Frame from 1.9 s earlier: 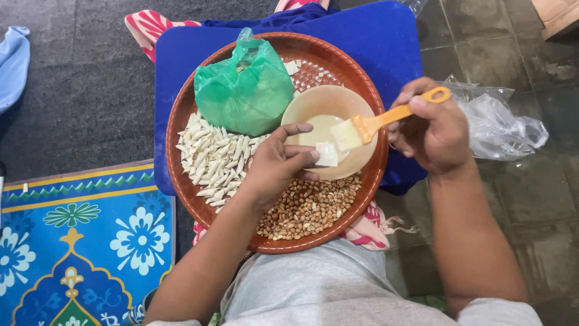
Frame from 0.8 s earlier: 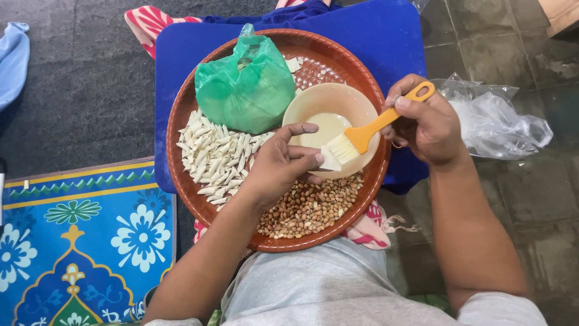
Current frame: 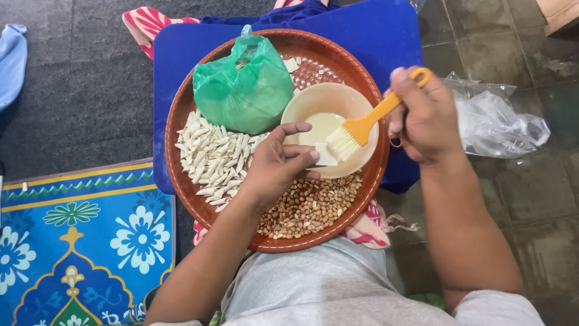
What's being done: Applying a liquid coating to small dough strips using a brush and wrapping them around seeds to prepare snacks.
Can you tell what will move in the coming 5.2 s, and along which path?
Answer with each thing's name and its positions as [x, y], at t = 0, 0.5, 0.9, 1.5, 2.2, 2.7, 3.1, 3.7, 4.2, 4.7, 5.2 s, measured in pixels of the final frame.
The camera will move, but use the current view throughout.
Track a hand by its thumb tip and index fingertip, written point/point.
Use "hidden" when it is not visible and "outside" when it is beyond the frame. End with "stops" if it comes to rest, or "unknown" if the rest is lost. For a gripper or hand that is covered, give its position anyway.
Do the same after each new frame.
orange pastry brush: [373, 116] [368, 117] [372, 113] [355, 109] stops
small white dough square: [326, 155] [330, 156] [325, 154] [300, 151] [281, 145] [282, 148] [286, 151] [309, 162] [301, 157] stops
left hand: [313, 156]/[306, 130] [315, 157]/[309, 129] [310, 156]/[304, 131] [288, 157]/[281, 135] [269, 153]/[261, 132] [270, 156]/[261, 135] [274, 159]/[266, 136] [296, 171]/[288, 154] [289, 166]/[279, 148] [291, 167]/[281, 150] [292, 169]/[284, 150]
right hand: [404, 72]/[396, 91] [392, 75]/[390, 96] [399, 70]/[397, 91] [363, 91]/[377, 81] [308, 214]/[308, 209] [313, 212]/[315, 207] [309, 217]/[311, 207] [332, 184]/[330, 179] [323, 196]/[318, 192] [326, 199]/[324, 196] [329, 199]/[327, 196]

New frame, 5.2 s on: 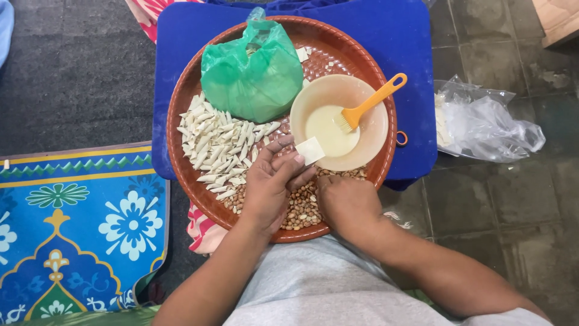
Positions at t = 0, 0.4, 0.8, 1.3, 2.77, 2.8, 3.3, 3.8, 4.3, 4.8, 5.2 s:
small white dough square: [310, 150] [312, 152] [324, 159] [324, 158] [328, 161] [328, 161] [328, 167] [323, 176] [323, 176] [326, 175] [329, 178]
left hand: [298, 160]/[289, 141] [301, 163]/[292, 141] [316, 172]/[301, 148] [315, 172]/[300, 148] [319, 178]/[297, 148] [319, 177]/[297, 148] [321, 180]/[297, 150] [318, 182]/[294, 153] [321, 182]/[295, 156] [326, 183]/[296, 156] [332, 186]/[297, 156]
right hand: [330, 193]/[328, 191] [327, 190]/[330, 179] [325, 171]/[330, 166] [327, 169]/[330, 167] [330, 173]/[336, 165] [331, 173]/[339, 162] [332, 176]/[338, 152] [336, 182]/[335, 166] [333, 182]/[331, 174] [336, 179]/[332, 175] [339, 182]/[335, 177]

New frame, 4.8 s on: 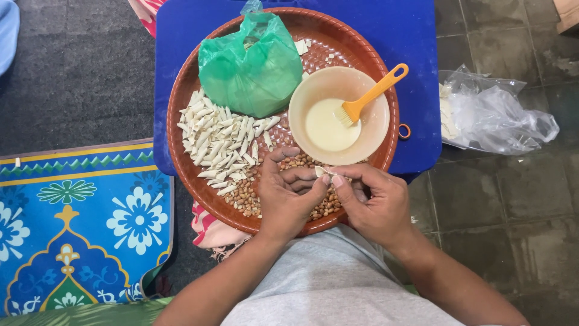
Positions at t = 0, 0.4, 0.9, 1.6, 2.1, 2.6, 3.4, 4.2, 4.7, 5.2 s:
small white dough square: [325, 172] [328, 176] [327, 182] [324, 182] [332, 185] [329, 187] [331, 190] [319, 189] [322, 176] [329, 186]
left hand: [326, 180]/[295, 152] [332, 183]/[296, 152] [331, 188]/[290, 152] [329, 184]/[299, 156] [328, 194]/[324, 170] [330, 196]/[327, 179] [328, 196]/[324, 187] [330, 204]/[322, 190] [328, 186]/[324, 179] [325, 196]/[325, 186]
right hand: [335, 177]/[330, 173] [338, 179]/[333, 174] [343, 185]/[333, 179] [327, 189]/[328, 172] [332, 186]/[331, 175] [333, 189]/[330, 182] [340, 186]/[331, 199] [330, 189]/[321, 189] [334, 178]/[325, 182] [338, 181]/[334, 187]

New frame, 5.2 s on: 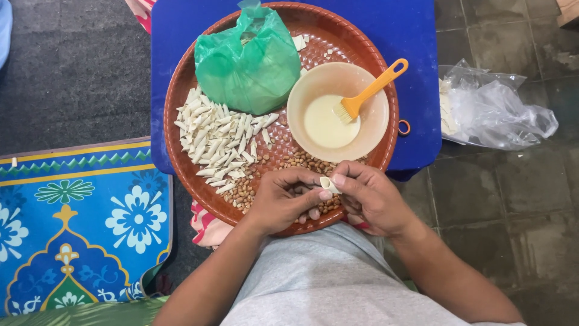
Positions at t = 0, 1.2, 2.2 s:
small white dough square: [328, 185] [327, 173] [322, 177]
left hand: [325, 195]/[324, 184] [324, 181]/[324, 174] [315, 177]/[315, 176]

